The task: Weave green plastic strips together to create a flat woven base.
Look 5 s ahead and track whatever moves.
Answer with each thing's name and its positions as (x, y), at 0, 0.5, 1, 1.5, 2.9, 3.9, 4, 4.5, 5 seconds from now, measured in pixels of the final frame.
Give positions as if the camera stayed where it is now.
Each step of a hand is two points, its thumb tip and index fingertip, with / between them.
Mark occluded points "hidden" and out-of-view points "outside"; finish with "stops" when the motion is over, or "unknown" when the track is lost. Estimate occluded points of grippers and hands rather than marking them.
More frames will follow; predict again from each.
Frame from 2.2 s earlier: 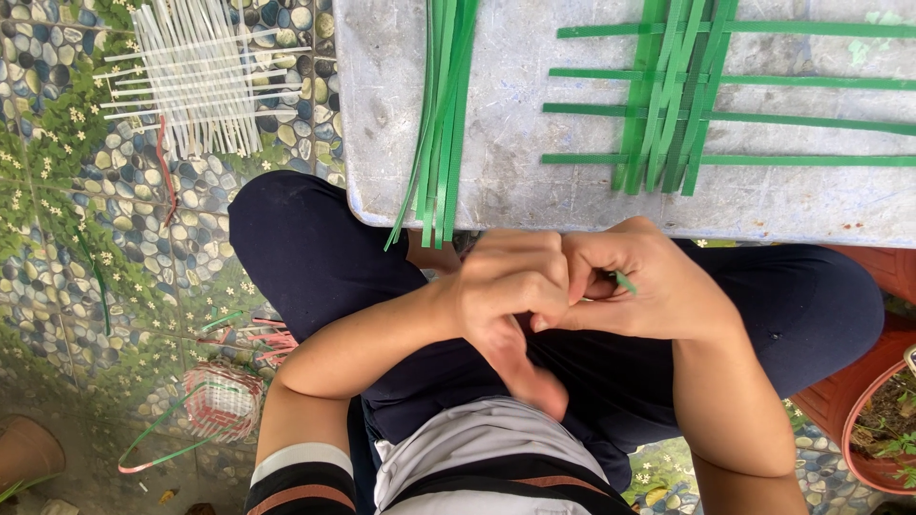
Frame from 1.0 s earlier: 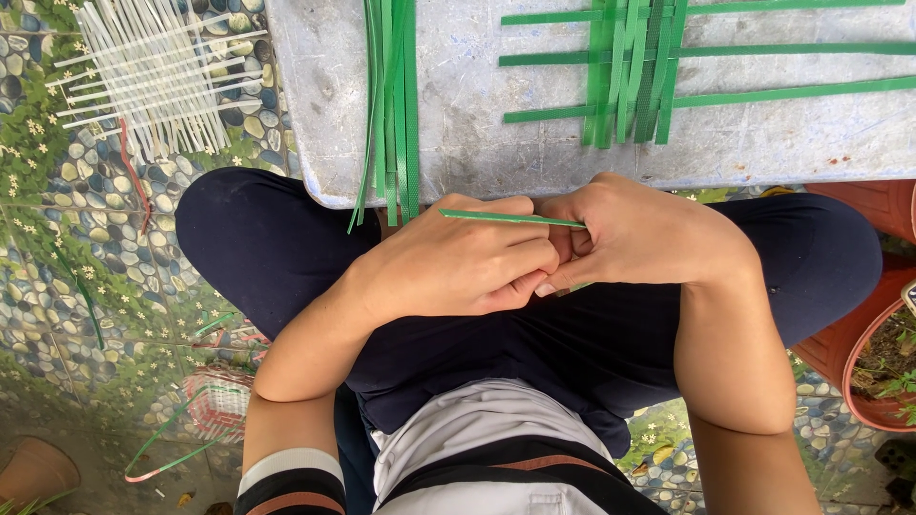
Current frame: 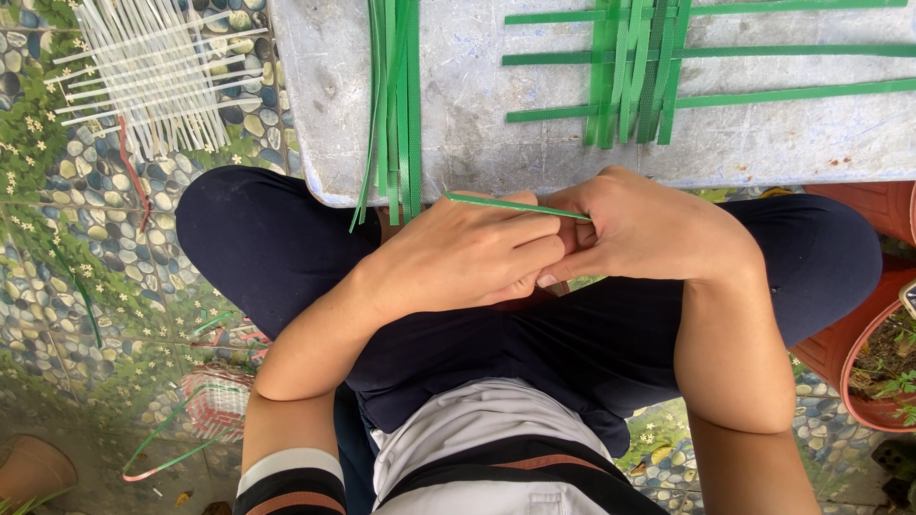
single green plastic strip: (552, 212) (546, 218) (548, 208) (554, 206) (567, 207) (578, 230) (577, 232) (578, 229) (565, 243)
left hand: (541, 253)/(520, 253) (541, 262)/(527, 257) (526, 257)/(529, 261) (541, 251)/(514, 255) (544, 240)/(527, 254) (576, 276)/(546, 286) (575, 277)/(548, 282) (577, 286)/(546, 290) (549, 291)/(557, 291)
right hand: (542, 283)/(572, 260) (543, 284)/(569, 260) (555, 271)/(587, 252) (544, 280)/(593, 249) (548, 283)/(595, 248) (567, 296)/(582, 272) (568, 297)/(597, 268) (572, 300)/(614, 268) (556, 308)/(589, 284)

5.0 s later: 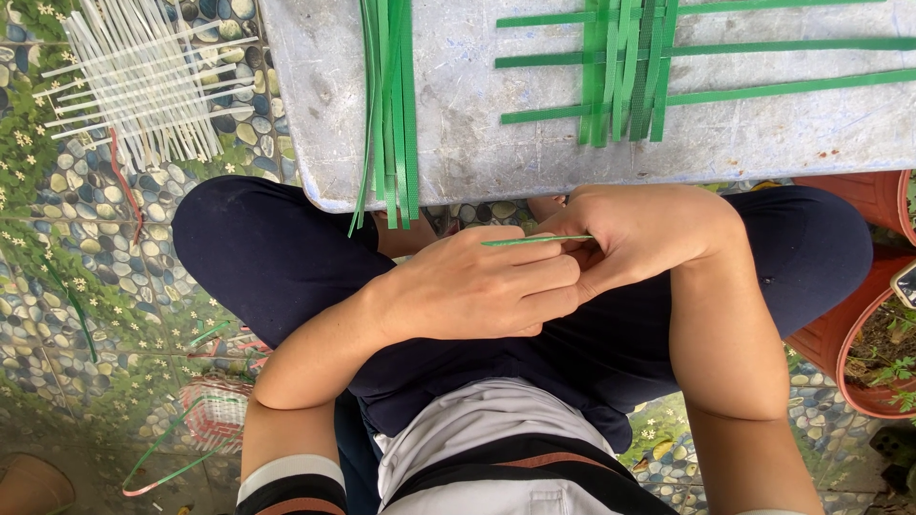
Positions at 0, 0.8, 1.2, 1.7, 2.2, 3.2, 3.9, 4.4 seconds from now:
single green plastic strip: (561, 239) (543, 245) (542, 235) (551, 234) (572, 226) (558, 232) (559, 239) (547, 251)
left hand: (547, 287)/(555, 287) (574, 313)/(544, 321) (540, 300)/(536, 305) (546, 298)/(539, 300) (552, 275)/(540, 285) (538, 287)/(548, 277) (547, 268)/(539, 281) (546, 287)/(539, 295)
right hand: (554, 304)/(586, 279) (551, 324)/(573, 289) (537, 322)/(575, 296) (543, 313)/(591, 288) (560, 298)/(590, 274) (548, 301)/(580, 260) (555, 309)/(576, 285) (561, 312)/(577, 283)

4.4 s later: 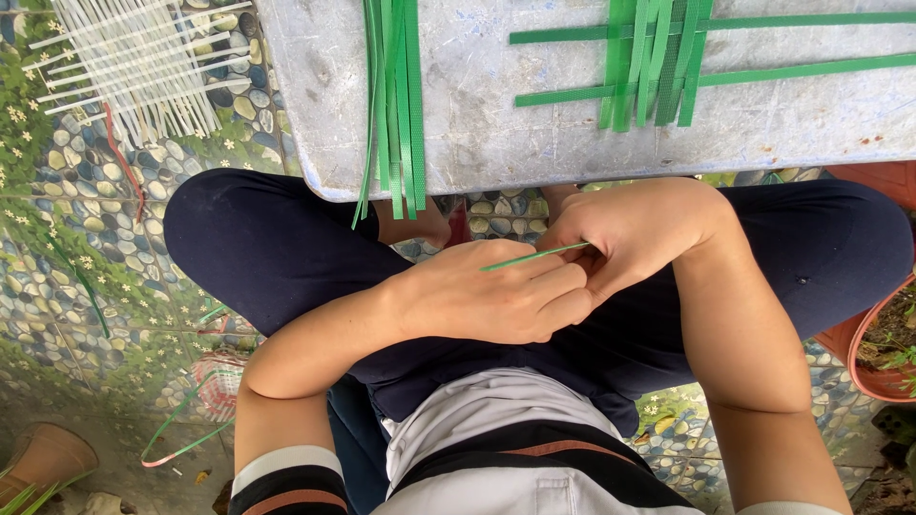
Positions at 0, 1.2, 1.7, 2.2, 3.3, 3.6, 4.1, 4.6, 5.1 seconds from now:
single green plastic strip: (561, 249) (580, 236) (586, 267) (590, 252) (594, 240) (595, 238) (622, 246) (628, 246) (627, 264)
left hand: (560, 290)/(553, 298) (558, 271)/(556, 292) (578, 268)/(552, 258) (577, 293)/(580, 302) (574, 264)/(562, 284) (573, 263)/(561, 283) (540, 252)/(543, 267) (595, 300)/(621, 289) (592, 308)/(603, 309)
right hand: (574, 311)/(592, 281) (570, 298)/(599, 276) (579, 326)/(612, 294) (577, 316)/(595, 299) (576, 294)/(601, 284) (578, 298)/(591, 287) (599, 312)/(628, 282) (607, 312)/(613, 293) (609, 321)/(629, 293)

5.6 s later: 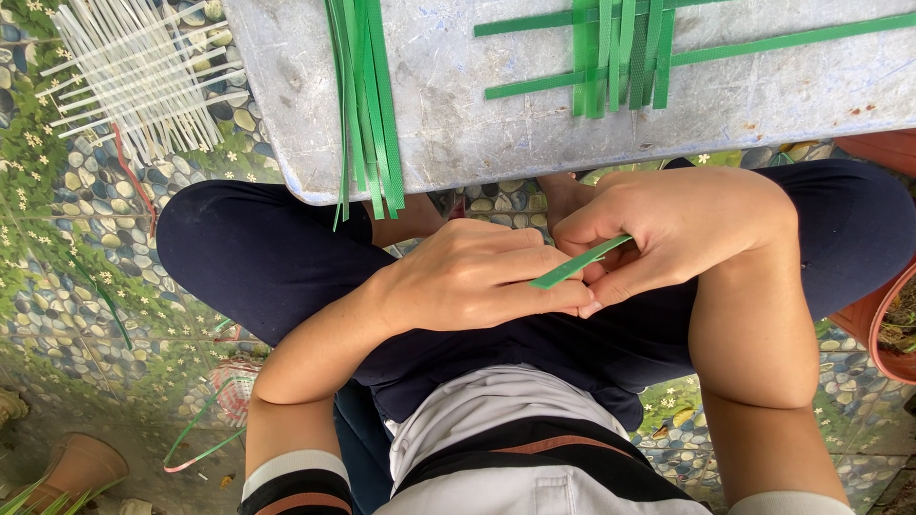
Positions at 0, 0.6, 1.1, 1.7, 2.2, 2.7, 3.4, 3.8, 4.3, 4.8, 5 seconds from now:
single green plastic strip: (594, 253) (582, 234) (567, 232) (563, 225) (566, 221) (565, 224) (582, 239) (586, 240) (814, 29) outside outside
left hand: (579, 303)/(585, 285) (564, 266)/(563, 259) (547, 244)/(551, 244) (540, 237)/(542, 244) (548, 238)/(546, 240) (536, 239)/(532, 247) (567, 266)/(560, 271) (577, 280)/(538, 272) (354, 75)/(366, 134) outside outside
right hand: (581, 312)/(591, 298) (576, 279)/(596, 269) (566, 263)/(616, 251) (567, 252)/(607, 242) (562, 255)/(622, 237) (564, 255)/(625, 237) (572, 270)/(600, 256) (580, 273)/(599, 254) outside outside outside

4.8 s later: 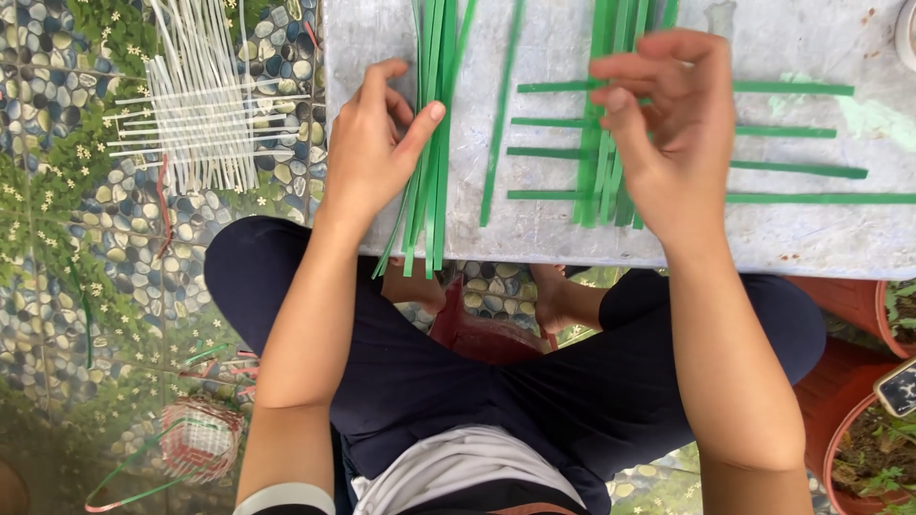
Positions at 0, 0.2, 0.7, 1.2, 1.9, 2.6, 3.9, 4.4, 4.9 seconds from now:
woven green strip base: (613, 140) (613, 140) (613, 140) (598, 130) (590, 138) (610, 141) stops
left hand: (438, 107)/(408, 72) (437, 80)/(409, 54) (433, 45)/(394, 29) (550, 197)/(560, 90) (545, 207)/(568, 81) (543, 220)/(564, 82) (522, 206)/(543, 72) (549, 228)/(578, 108) (589, 511)/outside
right hand: (612, 84)/(646, 60) (655, 80)/(671, 84) (671, 106)/(682, 117) (604, 99)/(654, 38) (627, 167)/(664, 44) (640, 190)/(697, 60) (616, 212)/(683, 70) (788, 207)/outside (651, 443)/(722, 443)

